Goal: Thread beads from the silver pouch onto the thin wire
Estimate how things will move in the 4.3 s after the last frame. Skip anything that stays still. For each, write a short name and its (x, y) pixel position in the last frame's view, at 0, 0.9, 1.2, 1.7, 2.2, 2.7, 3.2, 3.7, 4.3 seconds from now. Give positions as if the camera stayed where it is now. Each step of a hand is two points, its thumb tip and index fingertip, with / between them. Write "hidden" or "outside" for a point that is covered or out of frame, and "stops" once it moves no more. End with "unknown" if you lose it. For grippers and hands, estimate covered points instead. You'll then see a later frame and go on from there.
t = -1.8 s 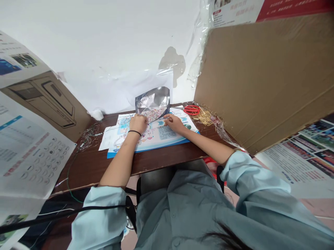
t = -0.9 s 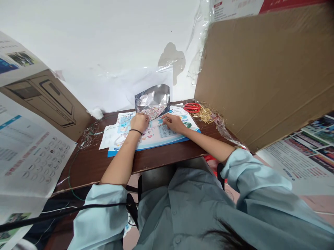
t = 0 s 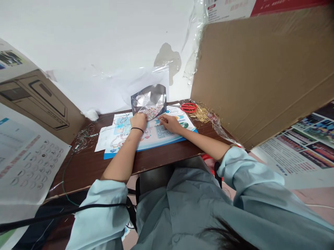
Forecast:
left hand: (145, 118)/(147, 119) (161, 117)/(158, 118) (161, 118)/(158, 118) (162, 116)/(160, 118) (160, 116)/(160, 118) (161, 116)/(160, 118) (161, 116)/(160, 119) (155, 113)/(155, 117) (149, 111)/(150, 116)
right hand: (161, 121)/(158, 120) (164, 116)/(162, 118) (161, 117)/(160, 120) (163, 115)/(163, 119) (163, 116)/(163, 119) (163, 116)/(163, 119) (162, 117)/(161, 119) (163, 116)/(162, 118) (169, 117)/(167, 116)

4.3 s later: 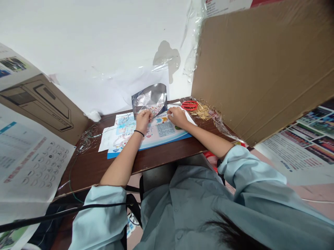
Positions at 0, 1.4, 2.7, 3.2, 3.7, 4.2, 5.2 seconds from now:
left hand: (150, 110)/(151, 115) (148, 119)/(150, 122) (160, 117)/(159, 116) (161, 118)/(159, 116) (161, 116)/(160, 117) (163, 118)/(161, 118) (163, 119)/(160, 118)
right hand: (171, 115)/(168, 114) (163, 119)/(163, 121) (163, 116)/(161, 117) (163, 116)/(161, 118) (163, 117)/(163, 120) stops

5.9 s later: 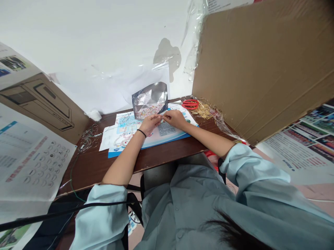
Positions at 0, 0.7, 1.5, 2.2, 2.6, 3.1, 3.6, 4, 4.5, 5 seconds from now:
left hand: (164, 117)/(161, 117) (163, 116)/(161, 120) (154, 106)/(153, 112) (161, 116)/(162, 121) (148, 114)/(149, 116) (151, 118)/(151, 122) (146, 116)/(151, 114) (162, 114)/(162, 112) (164, 115)/(163, 117) (162, 117)/(160, 116)
right hand: (163, 117)/(164, 120) (162, 118)/(161, 118) (170, 115)/(168, 116) (161, 119)/(160, 118) (165, 119)/(164, 121) (164, 120)/(163, 122) (164, 120)/(163, 123) (165, 113)/(163, 116) stops

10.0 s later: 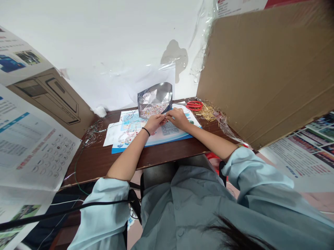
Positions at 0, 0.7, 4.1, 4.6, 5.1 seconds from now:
thin beading wire: (165, 115) (164, 114) (158, 114) stops
left hand: (167, 114)/(166, 119) (160, 112)/(161, 116) (156, 113)/(157, 119) (157, 112)/(155, 120) (156, 111)/(157, 116)

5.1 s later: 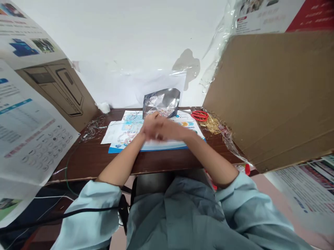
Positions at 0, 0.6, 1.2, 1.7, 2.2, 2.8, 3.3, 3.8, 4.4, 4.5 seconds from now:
thin beading wire: (163, 116) (165, 114) (172, 113) (165, 117) stops
left hand: (161, 115)/(161, 120) (161, 114)/(162, 118) (154, 121)/(156, 123) (158, 115)/(159, 115) (165, 119)/(165, 117) stops

